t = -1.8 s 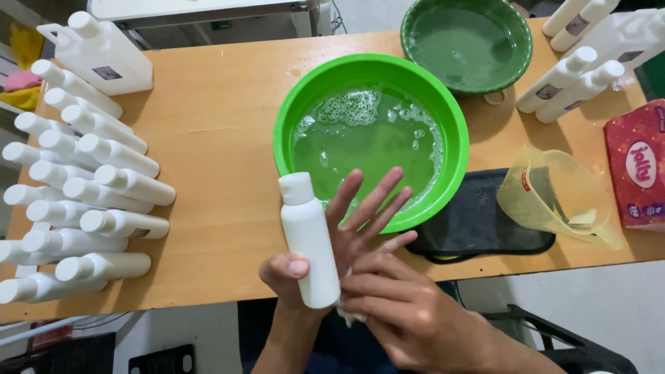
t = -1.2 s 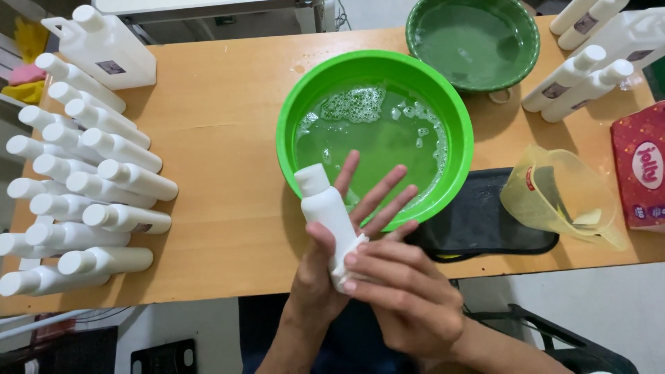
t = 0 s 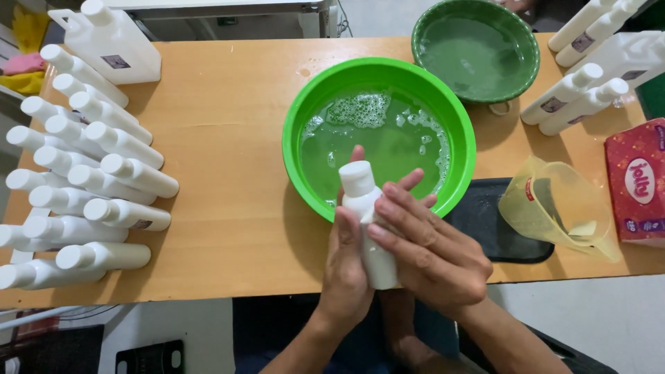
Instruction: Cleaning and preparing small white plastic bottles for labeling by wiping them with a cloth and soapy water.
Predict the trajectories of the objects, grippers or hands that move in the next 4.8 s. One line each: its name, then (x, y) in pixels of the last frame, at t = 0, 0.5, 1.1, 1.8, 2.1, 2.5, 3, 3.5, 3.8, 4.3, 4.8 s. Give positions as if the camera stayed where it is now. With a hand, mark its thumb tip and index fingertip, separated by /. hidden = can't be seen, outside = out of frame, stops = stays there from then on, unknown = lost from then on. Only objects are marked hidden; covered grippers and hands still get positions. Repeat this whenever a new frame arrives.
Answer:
small white flip-top bottle: (369, 224) (374, 232) (359, 226) (335, 220) (348, 229) (340, 222) (322, 208) (326, 211) (345, 232) (323, 217) (359, 236)
crumpled white tissue: (376, 220) (367, 210) (356, 237) (343, 264) (363, 243) (349, 258) (332, 257) (336, 257) (380, 220) (354, 261) (369, 229)
left hand: (341, 213)/(359, 152) (348, 214)/(378, 158) (334, 206)/(364, 155) (309, 208)/(336, 159) (325, 215)/(353, 169) (314, 211)/(341, 163) (294, 194)/(321, 147) (298, 197)/(326, 155) (317, 212)/(346, 166) (321, 205)/(302, 180) (354, 231)/(350, 202)
right hand: (378, 235)/(367, 225) (381, 232)/(368, 210) (380, 246)/(358, 226) (353, 278)/(348, 263) (381, 265)/(369, 251) (363, 257)/(364, 248) (358, 298)/(328, 268) (361, 282)/(335, 262) (395, 227)/(389, 218) (371, 270)/(363, 262) (384, 233)/(378, 217)

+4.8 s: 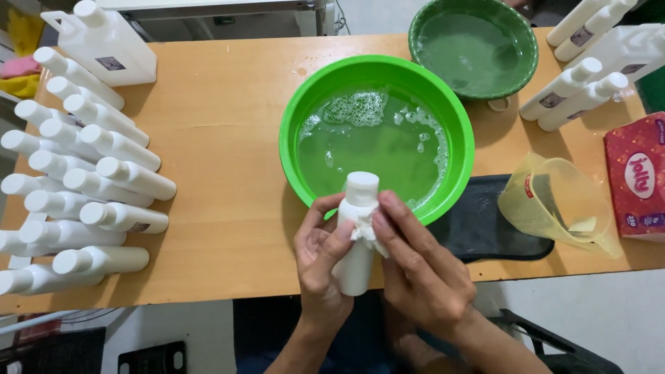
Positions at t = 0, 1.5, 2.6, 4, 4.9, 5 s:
small white flip-top bottle: (356, 236) (365, 240) (365, 245) (365, 245) (375, 256) (372, 252)
crumpled white tissue: (366, 230) (367, 251) (366, 254) (409, 249) (407, 235) (419, 218)
left hand: (351, 232)/(348, 202) (351, 223)/(386, 211) (334, 211)/(393, 201) (342, 207)/(395, 217) (357, 224)/(400, 228) (351, 217)/(398, 229)
right hand: (381, 233)/(375, 217) (391, 246)/(371, 237) (384, 248)/(375, 244) (425, 240)/(414, 236) (404, 246)/(385, 231) (422, 214)/(406, 210)

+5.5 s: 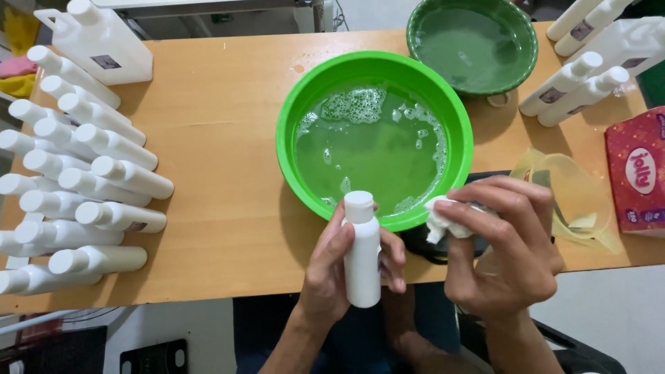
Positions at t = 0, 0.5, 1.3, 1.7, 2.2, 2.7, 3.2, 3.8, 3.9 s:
small white flip-top bottle: (362, 250) (364, 256) (358, 260) (363, 260) (362, 261) (363, 259) (360, 259) (358, 277) (362, 280)
crumpled white tissue: (444, 219) (415, 228) (402, 232) (385, 250) (408, 239) (445, 229) (456, 221) (412, 240) (396, 252)
left hand: (352, 226)/(373, 216) (352, 220)/(382, 212) (337, 209)/(378, 231) (350, 216)/(374, 228) (342, 220)/(380, 231) (358, 237)/(368, 216) (362, 234)/(372, 219) (346, 226)/(388, 187) (348, 225)/(394, 187)
right hand: (455, 208)/(443, 203) (424, 224)/(418, 211) (415, 227)/(405, 215) (398, 235)/(387, 236) (421, 227)/(410, 224) (444, 219)/(433, 221) (431, 229)/(470, 204) (412, 238)/(418, 226) (401, 252)/(399, 239)

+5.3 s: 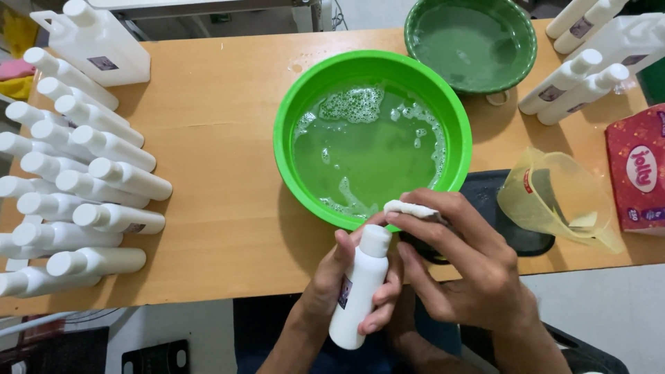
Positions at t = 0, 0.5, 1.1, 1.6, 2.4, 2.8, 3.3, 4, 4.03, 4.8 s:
small white flip-top bottle: (359, 289) (352, 286) (322, 303) (334, 312) (345, 313) (343, 303) (344, 296) (351, 312) stops
crumpled white tissue: (412, 211) (391, 221) (361, 239) (392, 251) (374, 275) hidden hidden (385, 259) (385, 263) (422, 265)
left hand: (339, 234)/(409, 212) (360, 260)/(399, 210) (327, 294)/(379, 229) (301, 283)/(408, 270) (363, 347)/(414, 272) (365, 319)/(400, 280) (379, 281)/(397, 220) (386, 335)/(396, 228) (386, 337)/(398, 233) (380, 318)/(411, 243)
right hand: (402, 243)/(389, 217) (388, 249)/(385, 235) (367, 260)/(356, 250) (400, 259)/(393, 228) (386, 278)/(369, 272) (388, 272)/(376, 273) (379, 251)/(375, 254) (388, 261)/(377, 239) (392, 260)/(375, 246) (404, 276)/(403, 269)

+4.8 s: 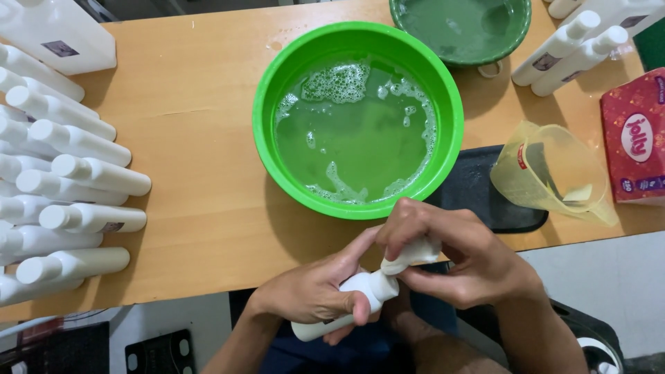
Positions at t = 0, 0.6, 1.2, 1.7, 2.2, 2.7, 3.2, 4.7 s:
small white flip-top bottle: (345, 305) (343, 275) (337, 273) (338, 275) (329, 273) (342, 250) (321, 276) (360, 242)
crumpled white tissue: (414, 253) (423, 269) (385, 258) (378, 227) (408, 221) (410, 249) (404, 231) (413, 211)
left hand: (371, 310)/(402, 228) (395, 312)/(360, 181) (389, 309)/(351, 174) (392, 322)/(337, 175) (373, 327)/(320, 168) (302, 273)/(325, 161) (246, 238)/(339, 162) (396, 280)/(350, 154)
right hand: (394, 266)/(393, 259) (392, 267)/(391, 262) (382, 271)/(370, 258) (400, 260)/(384, 231) (422, 220)/(423, 193) (404, 274)/(406, 252) (412, 231)/(413, 202) (411, 200)/(388, 162)

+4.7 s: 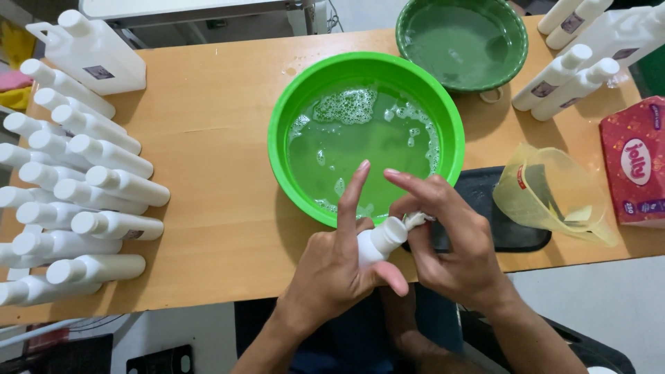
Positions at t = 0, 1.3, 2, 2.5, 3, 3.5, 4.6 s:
small white flip-top bottle: (367, 249) (369, 293) (373, 297) (361, 284) (341, 287) (340, 248) (343, 267)
crumpled white tissue: (417, 220) (408, 247) (412, 246) (398, 233) (447, 211) (351, 206) (346, 237)
left hand: (400, 285)/(359, 168) (321, 252)/(427, 204) (347, 252)/(436, 244) (347, 255)/(408, 205) (298, 239)/(390, 195) (382, 253)/(323, 185) (383, 268)/(313, 197)
right hand: (415, 211)/(394, 174) (418, 248)/(407, 244) (405, 258)/(410, 252) (388, 237)/(401, 237) (450, 202)/(465, 196) (344, 202)/(336, 193) (329, 242)/(329, 239)

